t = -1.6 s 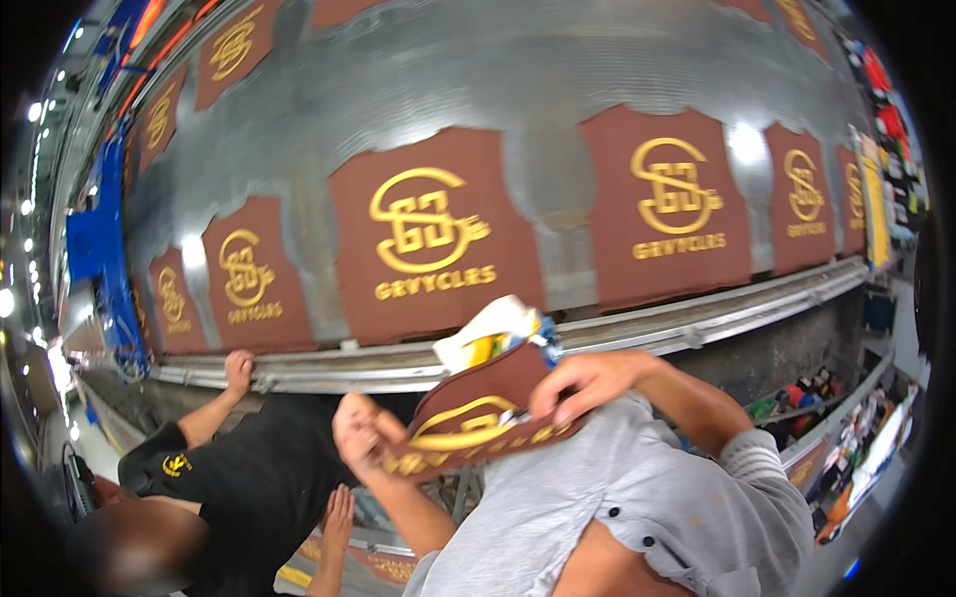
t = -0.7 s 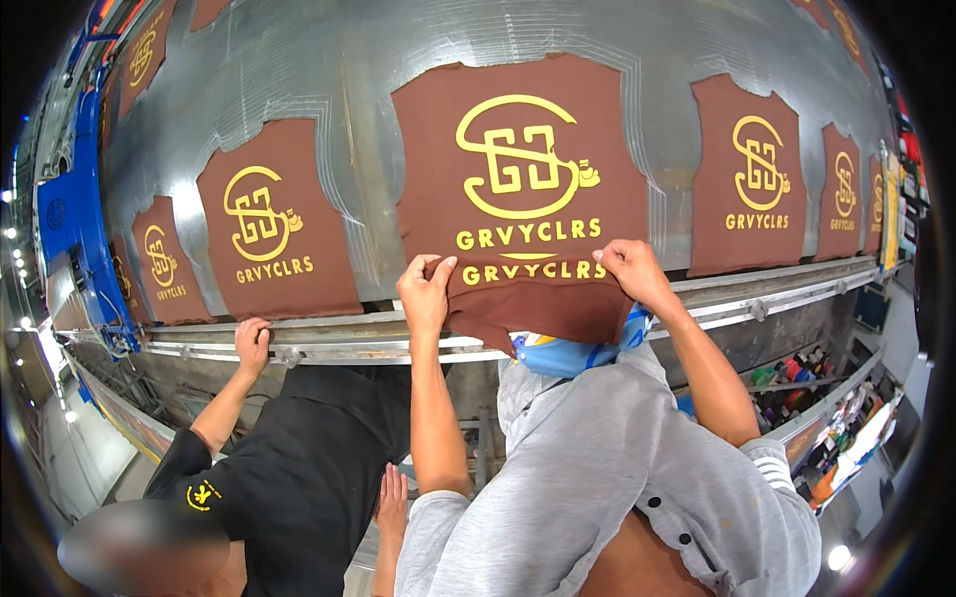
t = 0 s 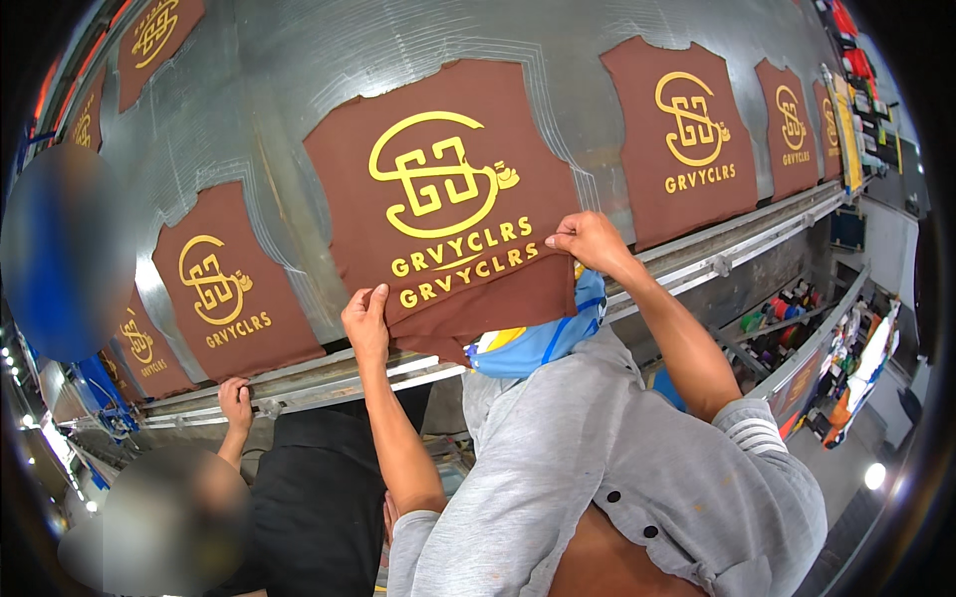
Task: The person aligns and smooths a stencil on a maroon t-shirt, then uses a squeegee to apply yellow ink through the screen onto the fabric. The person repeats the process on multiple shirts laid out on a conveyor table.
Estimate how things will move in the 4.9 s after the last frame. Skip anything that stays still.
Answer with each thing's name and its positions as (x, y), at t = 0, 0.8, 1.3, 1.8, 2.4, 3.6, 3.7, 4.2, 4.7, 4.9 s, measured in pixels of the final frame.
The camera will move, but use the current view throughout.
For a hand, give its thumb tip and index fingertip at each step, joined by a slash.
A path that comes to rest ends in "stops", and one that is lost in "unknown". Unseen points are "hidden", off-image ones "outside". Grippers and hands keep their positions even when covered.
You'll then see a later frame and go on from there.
bundle of maroon, blue and white printed fabric samples: (493, 310) (495, 289) (499, 289) (503, 289) (505, 300) (509, 311) stops
left hand: (381, 285)/(385, 294) (385, 268)/(374, 285) (477, 276)/(455, 256) (481, 279)/(451, 259) (444, 282)/(445, 293) (452, 290)/(441, 292) (441, 275)/(431, 273) (478, 261)/(418, 233) (467, 264)/(423, 240) (458, 274)/(444, 264)
right hand: (551, 240)/(567, 244) (543, 226)/(558, 225) (542, 232)/(541, 224) (543, 227)/(547, 218) (555, 269)/(547, 268) (517, 250)/(521, 242) (513, 246)/(518, 238) (521, 263)/(526, 257) (519, 257)/(522, 250) (517, 249)/(519, 243)

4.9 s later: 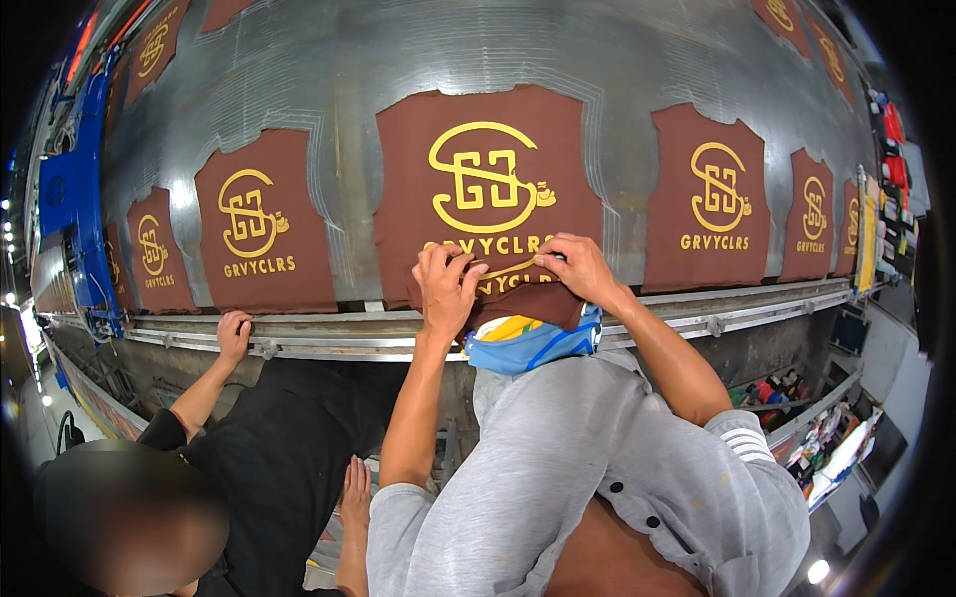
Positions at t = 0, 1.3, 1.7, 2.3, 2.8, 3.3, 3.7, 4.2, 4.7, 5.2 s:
bundle of maroon, blue and white printed fabric samples: (520, 310) (521, 310) (522, 304) (518, 284) (508, 283) (511, 297) (511, 291) (510, 281) (517, 271) (515, 269)
left hand: (482, 269)/(471, 257) (459, 302)/(469, 294) (466, 303)/(471, 289) (456, 237)/(464, 224) (454, 242)/(452, 230) (459, 265)/(451, 258) (446, 233)/(439, 235) (447, 217)/(438, 216) (518, 259)/(504, 216) (510, 239)/(499, 233)
right hand: (539, 261)/(542, 256) (575, 281)/(577, 275) (565, 260)/(567, 252) (562, 209)/(569, 211) (543, 239)/(548, 217) (543, 253)/(546, 242) (536, 228)/(543, 225) (533, 213)/(543, 207) (522, 247)/(513, 215) (590, 219)/(590, 191)

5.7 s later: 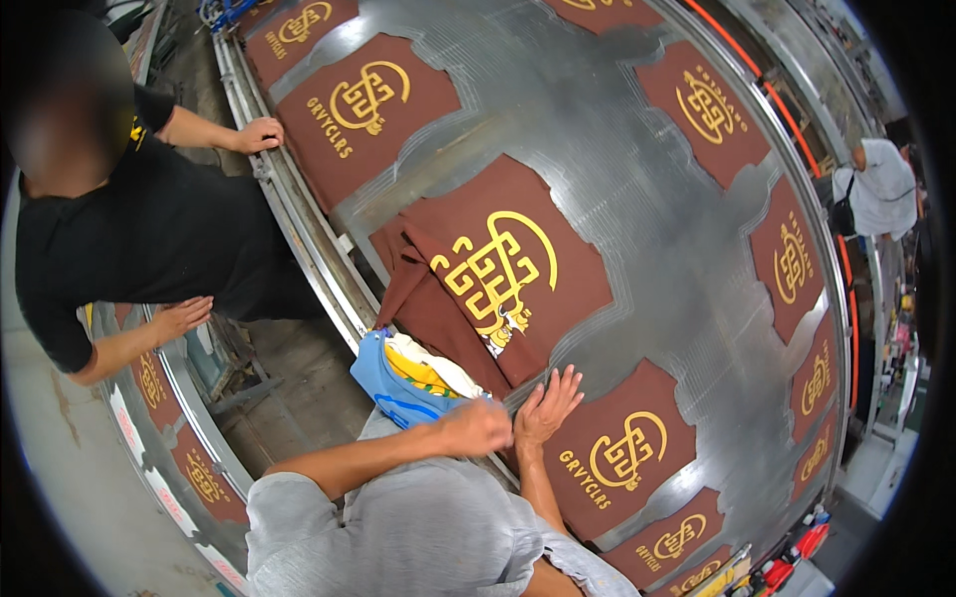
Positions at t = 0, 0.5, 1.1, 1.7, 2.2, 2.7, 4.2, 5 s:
bundle of maroon, blue and white printed fabric samples: (441, 337) (446, 346) (442, 345) (443, 359) (443, 359) (443, 359) (421, 343) (426, 338)
left hand: (504, 441)/(498, 432) (492, 368)/(497, 320) (497, 363)/(500, 316) (418, 384)/(417, 351) (339, 434)/(344, 416) (348, 427)/(355, 409) (440, 334)/(464, 295) (427, 272)/(425, 268)
right hand: (540, 387)/(555, 371) (542, 392)/(556, 376) (545, 389)/(558, 373) (540, 333)/(542, 316) (73, 383)/(70, 379) (96, 398)/(96, 389) (456, 331)/(490, 317) (498, 343)/(502, 342)

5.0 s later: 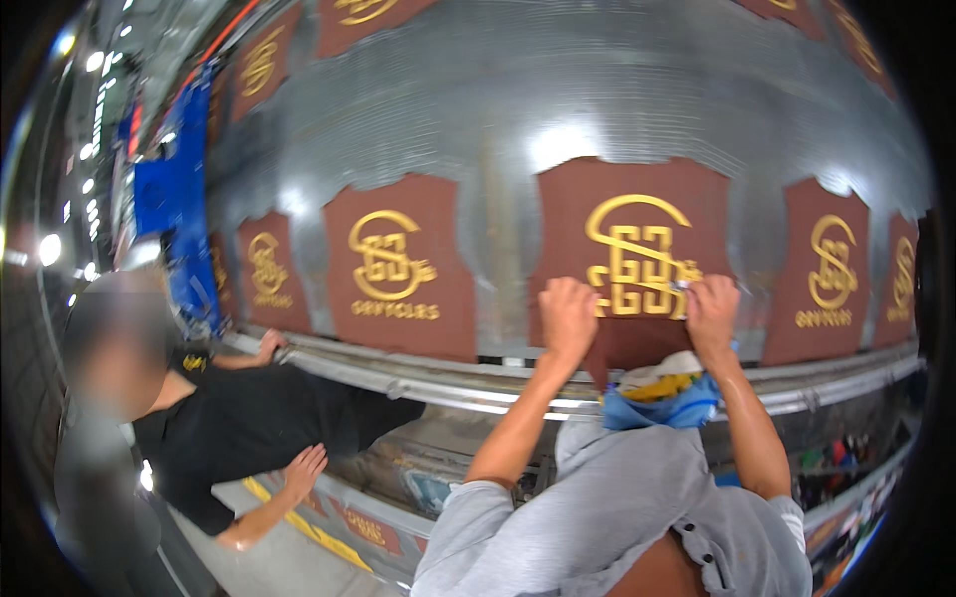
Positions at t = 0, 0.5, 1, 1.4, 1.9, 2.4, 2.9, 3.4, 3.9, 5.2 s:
bundle of maroon, blue and white printed fabric samples: (645, 346) (646, 349) (649, 356) (647, 357) (653, 378) (642, 395) (639, 382) stops
left hand: (594, 297)/(590, 296) (602, 297)/(596, 290) (599, 333)/(589, 330) (601, 336)/(592, 321) (601, 362)/(595, 360) (587, 371)/(589, 365) (573, 340)/(576, 348) (585, 355)/(582, 341) (587, 346)/(586, 337) (595, 347)/(592, 334)
right hand: (690, 293)/(692, 289) (695, 289)/(695, 282) (689, 323)/(693, 317) (684, 322)/(686, 313) (690, 342)/(693, 337) (687, 371)/(687, 373) (681, 356)/(686, 350) stops

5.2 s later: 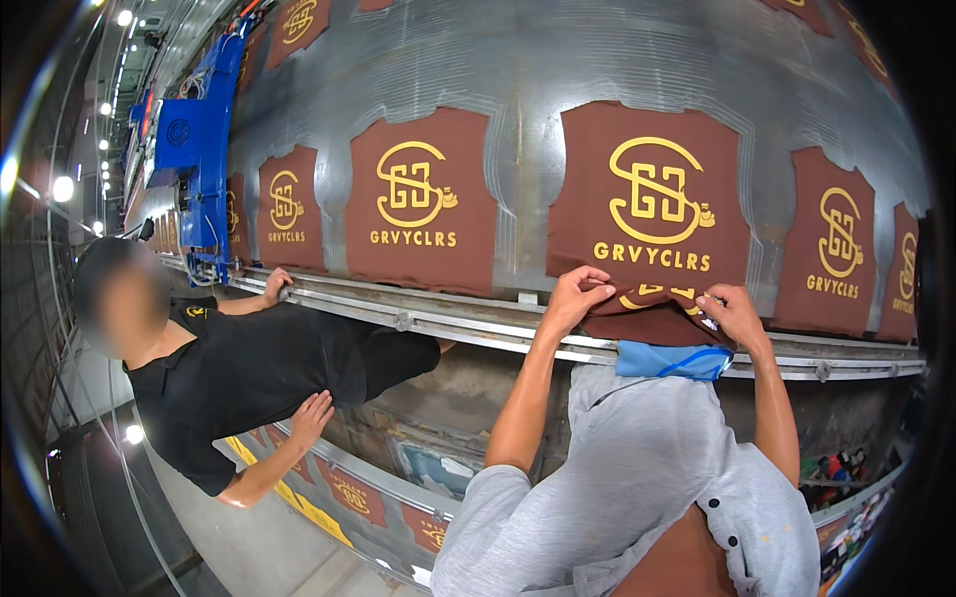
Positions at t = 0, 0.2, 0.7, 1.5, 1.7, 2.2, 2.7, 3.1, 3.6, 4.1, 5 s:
bundle of maroon, blue and white printed fabric samples: (657, 327) (657, 327) (657, 326) (646, 328) (653, 329) (646, 327) (676, 336) (705, 374) (754, 505) (775, 474) (849, 427)
left hand: (611, 290)/(608, 279) (611, 290)/(608, 280) (610, 299)/(608, 278) (592, 286)/(588, 286) (588, 278)/(584, 286) (592, 274)/(588, 282) (643, 325)/(641, 303) (721, 378)/(731, 368) (751, 536)/(770, 518) (770, 462)/(769, 433) (853, 410)/(848, 408)
right hand: (701, 302)/(706, 304) (700, 301)/(706, 303) (699, 299)/(704, 301) (687, 301)/(692, 302) (686, 301)/(689, 301) (686, 300)/(689, 301) (666, 329)/(669, 320) (715, 389)/(723, 337) (764, 469)/(762, 440) (786, 494)/(792, 474) (855, 438)/(849, 425)

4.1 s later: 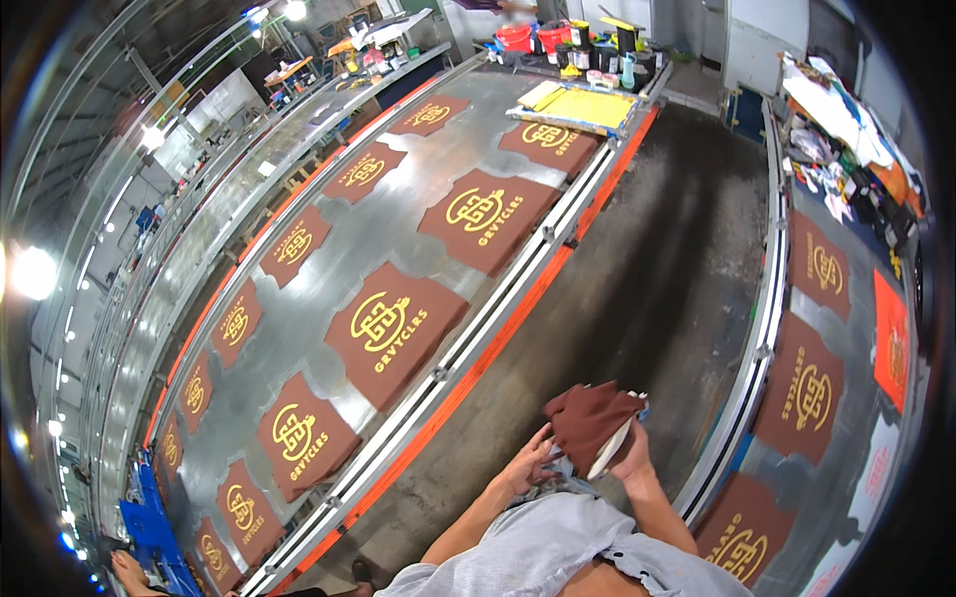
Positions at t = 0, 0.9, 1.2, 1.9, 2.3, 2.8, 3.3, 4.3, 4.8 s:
bundle of maroon, blue and white printed fabric samples: (593, 427) (657, 277) (704, 225) (717, 173) (825, 65) hidden hidden hidden hidden
wooden squeegee: (539, 97) (539, 97) (539, 97) (539, 97) (539, 97) (539, 97) (539, 97) (534, 113) (538, 70)
left hand: (549, 439)/(553, 426) (635, 275)/(638, 281) (634, 256)/(639, 260) (659, 183)/(660, 190) (660, 252)/(656, 258) (684, 241)/(681, 248) (654, 139)/(655, 143) (542, 117)/(527, 116) (532, 67)/(525, 75)
right hand: (632, 409)/(606, 401) (664, 267)/(652, 279) (710, 213)/(699, 224) (724, 160)/(715, 169) (793, 66)/(795, 67) (762, 55)/(765, 56) (666, 74)/(663, 78) (600, 111)/(599, 115) (595, 99)/(591, 101)

